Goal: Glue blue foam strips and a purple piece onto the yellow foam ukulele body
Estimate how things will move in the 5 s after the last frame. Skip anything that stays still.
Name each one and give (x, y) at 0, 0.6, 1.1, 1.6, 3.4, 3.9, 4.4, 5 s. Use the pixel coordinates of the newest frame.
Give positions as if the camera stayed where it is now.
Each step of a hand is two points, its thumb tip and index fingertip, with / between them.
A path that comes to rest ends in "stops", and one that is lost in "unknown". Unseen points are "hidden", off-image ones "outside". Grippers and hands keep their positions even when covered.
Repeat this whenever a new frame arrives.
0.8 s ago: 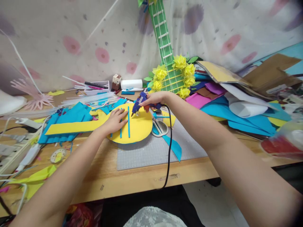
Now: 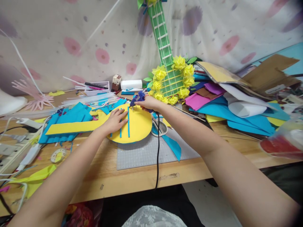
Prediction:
blue hot glue gun: (139, 98) (140, 106) (141, 115) (156, 103) (184, 107) (179, 114) stops
left hand: (127, 120)/(128, 112) (127, 120)/(128, 112) (127, 120)/(127, 112) (127, 120)/(127, 112) (73, 83)/(78, 85) (129, 115)/(130, 110) (131, 116)/(131, 109) (131, 116)/(131, 110)
right hand: (133, 104)/(141, 106) (136, 113)/(144, 114) (139, 123)/(148, 124) (156, 107)/(158, 114) (177, 111)/(180, 114) (176, 118)/(178, 118) stops

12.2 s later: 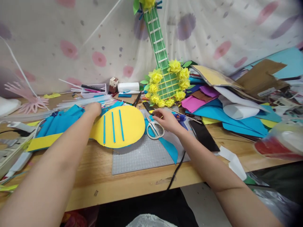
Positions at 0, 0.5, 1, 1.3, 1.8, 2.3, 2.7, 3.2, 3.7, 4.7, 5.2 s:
thin blue foam strip: hidden (120, 103) (131, 124) (131, 124) (128, 124) (129, 124) (129, 126) (129, 126) (129, 125) stops
left hand: (106, 110)/(102, 111) (124, 104)/(122, 106) (133, 121)/(128, 125) (118, 107)/(120, 105) (103, 109)/(105, 107) (110, 110)/(114, 107) (124, 118)/(128, 115) (126, 119)/(131, 116) (126, 119)/(131, 115) (130, 121)/(131, 113) (132, 120)/(126, 120)
right hand: (153, 117)/(152, 113) (168, 107)/(166, 107) (149, 122)/(148, 122) (136, 120)/(138, 121) (127, 119)/(129, 120) (127, 119)/(129, 121) (127, 119)/(129, 119) (130, 121)/(133, 123) (128, 128)/(135, 128) (133, 123)/(139, 123) (181, 118)/(182, 110)

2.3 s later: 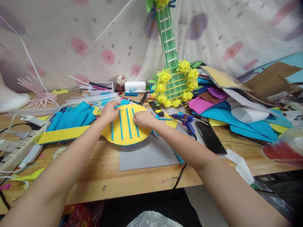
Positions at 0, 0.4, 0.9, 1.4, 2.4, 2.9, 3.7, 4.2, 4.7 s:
blue hot glue gun: (185, 119) (185, 119) (185, 119) (185, 119) (185, 119) (185, 119) (193, 112) (182, 111) (187, 99)
thin blue foam strip: (135, 122) (136, 124) (136, 124) (136, 123) (136, 123) (137, 121) (154, 114) (145, 113) (140, 111)
left hand: (118, 108)/(121, 104) (132, 116)/(135, 113) (132, 117)/(138, 114) (133, 117)/(137, 113) (137, 119)/(137, 112) (139, 118)/(132, 118) (157, 115)/(153, 113) (146, 113)/(144, 111) (141, 112)/(140, 111)
right hand: (134, 117)/(136, 119) (134, 117)/(135, 117) (137, 119)/(139, 121) (135, 126)/(142, 126) (141, 121)/(146, 121) (189, 118)/(190, 110) (188, 116)/(185, 116) (178, 118)/(184, 118) (182, 105)/(184, 107)

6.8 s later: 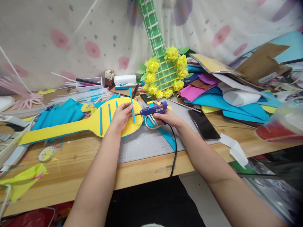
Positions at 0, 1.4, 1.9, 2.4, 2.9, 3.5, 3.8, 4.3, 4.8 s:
blue hot glue gun: (154, 110) (154, 113) (153, 110) (152, 110) (154, 107) (156, 105) (158, 103) (161, 102) (164, 99)
thin blue foam strip: (132, 105) (132, 105) (132, 106) (133, 105) (134, 105) (135, 107) (135, 108) (136, 110) (138, 112)
left hand: (135, 105)/(132, 104) (135, 105)/(132, 105) (135, 105)/(132, 104) (136, 104)/(133, 104) (136, 105)/(134, 104) (139, 107)/(135, 107) (139, 108)/(136, 108) (140, 110)/(137, 109) (141, 112)/(138, 111)
right hand: (152, 114)/(157, 119) (153, 120)/(158, 120) (150, 116)/(152, 115) (150, 116)/(148, 113) (150, 114)/(150, 111) (152, 111)/(151, 108) (153, 109)/(153, 107) (156, 107)/(157, 105) (160, 103)/(162, 103)

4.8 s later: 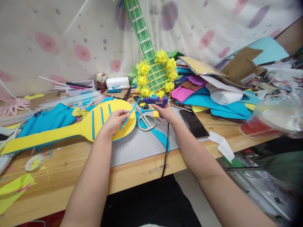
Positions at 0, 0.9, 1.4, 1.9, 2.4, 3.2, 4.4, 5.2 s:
blue hot glue gun: (155, 101) (156, 101) (154, 104) (152, 106) (149, 108) (146, 112) (141, 118) (175, 99)
thin blue foam strip: (130, 114) (129, 115) (129, 114) (129, 114) (129, 113) (128, 112) (125, 110) (111, 110)
left hand: (133, 114)/(131, 113) (133, 115)/(131, 114) (132, 115)/(131, 114) (133, 114)/(131, 113) (133, 113)/(130, 113) (131, 111)/(130, 112) (129, 110)/(127, 111) (109, 104)/(110, 104)
right hand: (152, 105)/(153, 104) (153, 104)/(157, 108) (150, 108)/(152, 109) (147, 111)/(149, 110) (146, 113)/(146, 112) (143, 119)/(141, 114) (139, 126)/(137, 123) (170, 102)/(172, 104)

